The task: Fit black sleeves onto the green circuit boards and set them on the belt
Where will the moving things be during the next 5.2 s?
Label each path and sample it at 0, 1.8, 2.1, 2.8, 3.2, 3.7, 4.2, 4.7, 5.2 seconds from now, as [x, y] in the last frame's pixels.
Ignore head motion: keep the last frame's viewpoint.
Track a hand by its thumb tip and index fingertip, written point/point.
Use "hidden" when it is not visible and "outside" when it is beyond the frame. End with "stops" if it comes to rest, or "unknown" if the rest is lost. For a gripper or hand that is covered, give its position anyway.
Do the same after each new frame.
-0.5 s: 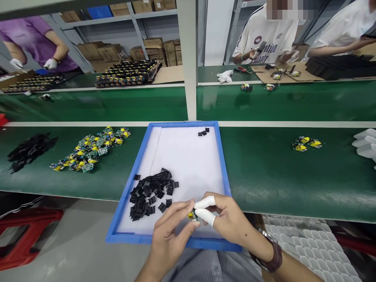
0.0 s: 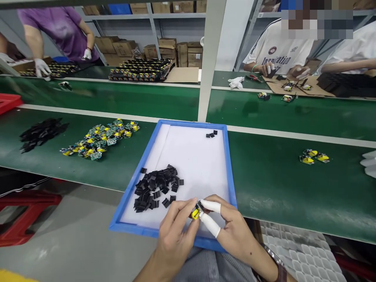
green circuit board with yellow transformer: [196, 212] [282, 161] [304, 161] [307, 162] stops
green circuit board with yellow transformer: hidden hidden hidden [116, 154] [164, 194] [191, 200] [192, 206] [194, 208] [196, 209]
small black sleeve: hidden hidden hidden [179, 184] [193, 189] [205, 204] [204, 205] [199, 206] [199, 207]
right hand: [203, 217]/[195, 207] [287, 158]/[292, 152] [290, 153]/[296, 143] [183, 186]/[184, 192] [194, 190]/[193, 186] [209, 205]/[205, 200] [207, 207]/[207, 200] [205, 215]/[199, 206] [211, 214]/[194, 209]

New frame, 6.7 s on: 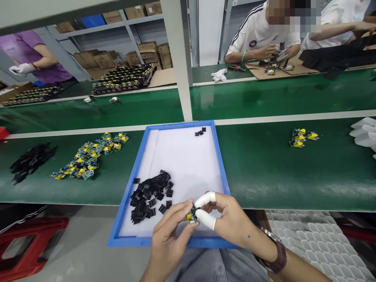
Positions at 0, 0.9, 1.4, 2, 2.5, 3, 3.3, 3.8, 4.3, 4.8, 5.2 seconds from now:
green circuit board with yellow transformer: [192, 215] [193, 213] [194, 214] [192, 213] [191, 217] [196, 222] [190, 216] [190, 217] [191, 219] [190, 217] [187, 217]
small black sleeve: [194, 211] [195, 208] [197, 211] [196, 208] [194, 211] [199, 219] [195, 209] [193, 213] [194, 214] [194, 211] [190, 212]
left hand: [192, 224]/[193, 206] [192, 221]/[194, 202] [192, 221]/[196, 205] [191, 218]/[194, 204] [191, 219]/[191, 205] [196, 226]/[200, 210] [193, 220]/[192, 204] [190, 220]/[190, 206] [192, 221]/[191, 208] [193, 220]/[188, 204] [190, 220]/[187, 205]
right hand: [201, 213]/[195, 213] [200, 211]/[194, 211] [202, 212]/[201, 217] [198, 223]/[192, 216] [197, 224]/[189, 218] [203, 216]/[193, 218] [202, 219]/[194, 203] [200, 221]/[189, 217] [201, 222]/[189, 213] [202, 222]/[192, 211] [198, 222]/[187, 215]

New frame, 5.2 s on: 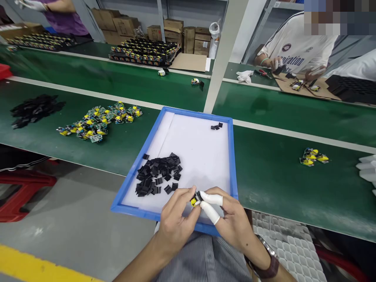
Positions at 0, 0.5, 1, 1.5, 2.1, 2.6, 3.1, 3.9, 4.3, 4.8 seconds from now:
green circuit board with yellow transformer: [195, 200] [201, 205] [200, 200] [205, 203] [206, 213] [204, 216] [204, 220] [208, 218] [212, 220] [205, 215]
small black sleeve: [199, 196] [206, 204] [206, 197] [209, 200] [210, 207] [208, 207] [207, 209] [211, 209] stops
left hand: [195, 204]/[198, 188] [195, 208]/[204, 193] [200, 209]/[202, 193] [199, 210]/[210, 194] [201, 217]/[213, 204] [200, 219]/[207, 206] [200, 222]/[207, 209] [201, 224]/[210, 211] [203, 227]/[212, 215] [201, 219]/[210, 205]
right hand: [205, 207]/[198, 197] [213, 202]/[212, 203] [210, 201]/[209, 199] [210, 205]/[213, 200] [211, 212]/[213, 206] [211, 209]/[212, 205] [208, 215]/[212, 210] [214, 213]/[213, 209] [213, 221]/[217, 213] [215, 215]/[214, 210]

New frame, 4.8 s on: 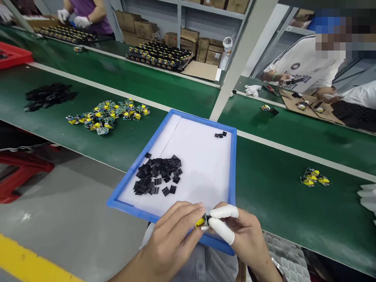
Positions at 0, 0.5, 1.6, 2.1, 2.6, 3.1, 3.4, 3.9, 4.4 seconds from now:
green circuit board with yellow transformer: [202, 222] [207, 215] [208, 210] [211, 222] [197, 208] [200, 208] [200, 208] [200, 206] [208, 215]
small black sleeve: [209, 219] [205, 216] [203, 209] [211, 217] [202, 206] [202, 202] [201, 203] [199, 202] [207, 212]
left hand: [197, 226]/[209, 212] [198, 223]/[209, 209] [197, 216]/[210, 207] [201, 225]/[214, 215] [195, 216]/[202, 200] [195, 216]/[200, 199] [195, 216]/[200, 200] [195, 214]/[200, 200] [200, 224]/[209, 207]
right hand: [212, 223]/[212, 218] [209, 224]/[204, 220] [208, 216]/[203, 223] [211, 220]/[207, 216] [208, 220]/[201, 207] [204, 217]/[202, 201] [203, 218]/[200, 204] [202, 216]/[197, 206] [210, 216]/[207, 216]

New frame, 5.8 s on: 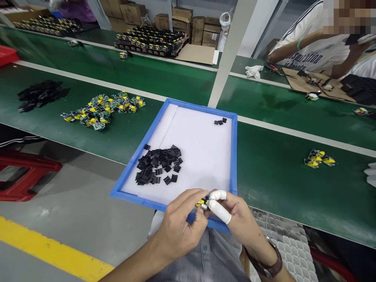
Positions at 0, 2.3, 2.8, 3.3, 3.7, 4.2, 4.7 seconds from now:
green circuit board with yellow transformer: [203, 203] [320, 155] hidden hidden hidden hidden hidden
green circuit board with yellow transformer: hidden hidden [128, 115] [139, 144] [183, 175] [187, 182] [194, 186]
small black sleeve: hidden hidden hidden [186, 151] [206, 161] [203, 180] [203, 184]
right hand: [206, 208]/[207, 207] [232, 161]/[228, 153] [178, 156]/[178, 159] [193, 150]/[187, 150] [217, 166]/[207, 167] [207, 184]/[200, 173] [208, 188]/[206, 185]

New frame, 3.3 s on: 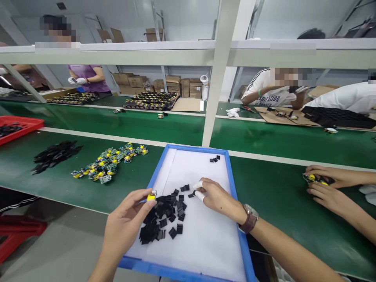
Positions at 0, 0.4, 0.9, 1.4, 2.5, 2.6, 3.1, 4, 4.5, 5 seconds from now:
green circuit board with yellow transformer: [152, 196] [194, 225] [198, 233] [206, 237] [216, 243] [216, 243] [216, 246] [215, 247] [215, 249] [218, 247]
small black sleeve: [193, 194] [213, 203] [214, 229] [214, 234] [221, 240] [220, 240] [219, 243] [218, 243] [218, 246] [223, 243]
left hand: [154, 200]/[153, 193] [197, 236]/[194, 218] [197, 241]/[198, 223] [209, 247]/[208, 225] [218, 254]/[221, 231] [219, 255]/[222, 231] [218, 255]/[223, 233] [215, 257]/[220, 242] [215, 258]/[221, 242] [214, 254]/[220, 237]
right hand: [199, 193]/[194, 193] [224, 207]/[216, 210] [218, 233]/[210, 221] [221, 239]/[217, 235] [227, 247]/[221, 247] [227, 247]/[224, 251] [226, 249]/[225, 255] [224, 250]/[223, 253] [224, 250]/[220, 257] [225, 258]/[219, 241]

